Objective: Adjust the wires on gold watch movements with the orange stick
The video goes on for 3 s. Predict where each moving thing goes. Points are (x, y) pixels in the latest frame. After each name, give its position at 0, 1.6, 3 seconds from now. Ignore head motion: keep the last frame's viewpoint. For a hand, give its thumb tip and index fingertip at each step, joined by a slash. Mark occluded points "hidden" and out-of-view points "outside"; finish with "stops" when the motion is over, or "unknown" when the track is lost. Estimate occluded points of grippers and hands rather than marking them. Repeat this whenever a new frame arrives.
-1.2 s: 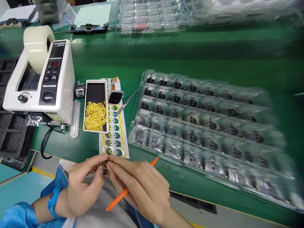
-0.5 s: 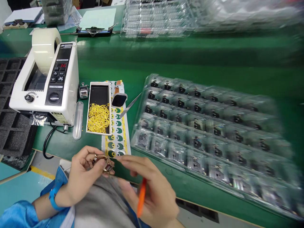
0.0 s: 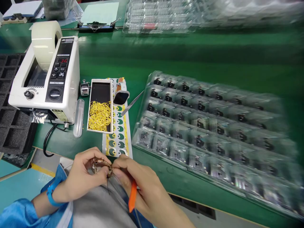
orange stick: (133, 193) hidden (131, 156)
gold watch case: (103, 167) hidden (122, 165)
piece of clear tape: hidden (59, 119) (111, 159)
left hand: (112, 170)/(110, 170) (56, 132)/(60, 145) (106, 155)/(102, 167)

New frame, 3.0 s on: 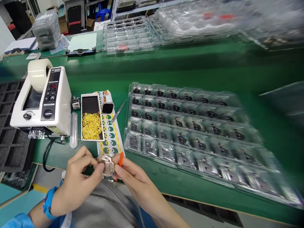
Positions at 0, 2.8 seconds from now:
orange stick: (121, 161) (207, 215)
gold watch case: (105, 167) (172, 65)
right hand: (116, 165)/(109, 172) (177, 196)/(172, 194)

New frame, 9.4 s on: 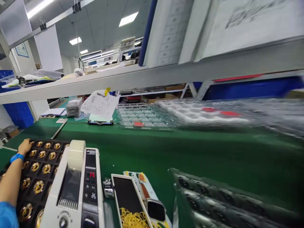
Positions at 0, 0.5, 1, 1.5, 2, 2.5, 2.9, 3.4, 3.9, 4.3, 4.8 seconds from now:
gold watch case: hidden (10, 188) hidden hidden hidden hidden hidden outside hidden outside outside
black foam tray of gold watch cases: (37, 181) (36, 199) stops
left hand: (35, 139)/(33, 139) (8, 182)/(13, 173) unknown

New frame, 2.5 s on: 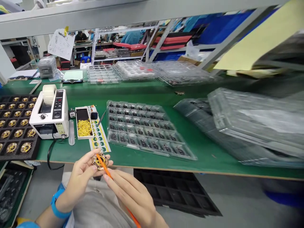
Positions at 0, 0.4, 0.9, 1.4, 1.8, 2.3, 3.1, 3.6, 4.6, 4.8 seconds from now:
orange stick: (119, 192) (149, 173) (110, 157) (109, 148) (119, 139) (109, 142) (128, 114) (115, 146) (108, 137) (107, 138)
gold watch case: (100, 161) (98, 158) (92, 142) (98, 147) (91, 145) (83, 148) (95, 141) (95, 140) (97, 145) (97, 144)
left hand: (100, 163)/(101, 149) (103, 156)/(101, 153) (94, 140)/(95, 138) (98, 152)/(100, 137) (94, 149)/(91, 138) (85, 148)/(82, 143) (96, 141)/(95, 137) (98, 140)/(97, 151) (96, 152)/(96, 139) (96, 151)/(96, 138)
right hand: (115, 186)/(104, 180) (153, 175)/(141, 164) (100, 144)/(97, 143) (102, 141)/(100, 142) (103, 140)/(106, 145) (109, 133)/(105, 135) (121, 121)/(124, 122) (107, 140)/(99, 139) (99, 141)/(102, 146) (99, 141)/(100, 145)

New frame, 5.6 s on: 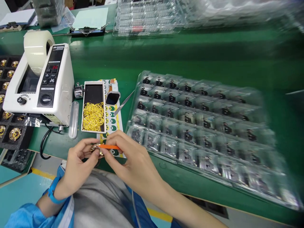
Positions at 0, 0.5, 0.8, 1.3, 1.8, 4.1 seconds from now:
orange stick: (109, 147) (124, 172) (122, 170) (122, 171) (132, 171) (127, 172)
gold watch case: (96, 151) (96, 155) (98, 157) (98, 158) (98, 161) (104, 167)
left hand: (101, 149)/(101, 144) (105, 155)/(94, 152) (101, 156)/(101, 148) (100, 159)/(104, 151) (104, 156)/(95, 155) (43, 124)/(48, 131)
right hand: (106, 145)/(105, 151) (107, 157)/(102, 156) (106, 157)/(102, 154) (106, 159)/(102, 157) (110, 160)/(107, 157) (113, 173)/(107, 177)

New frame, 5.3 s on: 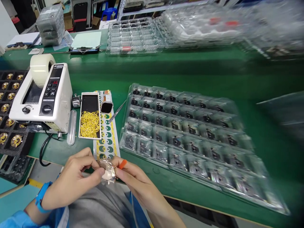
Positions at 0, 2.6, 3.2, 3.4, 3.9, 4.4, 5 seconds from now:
orange stick: (122, 165) (120, 178) (117, 184) (144, 174) (128, 153) (147, 160) (115, 192)
gold watch case: (107, 171) (169, 82) stops
gold watch case: hidden (80, 150) (88, 151) (92, 158) (97, 165) (96, 162) (95, 162)
left hand: (100, 168)/(98, 179) (78, 151)/(78, 137) (85, 153)/(87, 140) (90, 156)/(93, 145) (100, 165)/(102, 155) (103, 166)/(102, 154) (98, 159)/(100, 156)
right hand: (116, 167)/(111, 178) (109, 171)/(102, 171) (111, 179)/(99, 176) (118, 164)/(111, 165) (117, 152)/(112, 155) (146, 156)/(130, 157) (105, 167)/(101, 166)

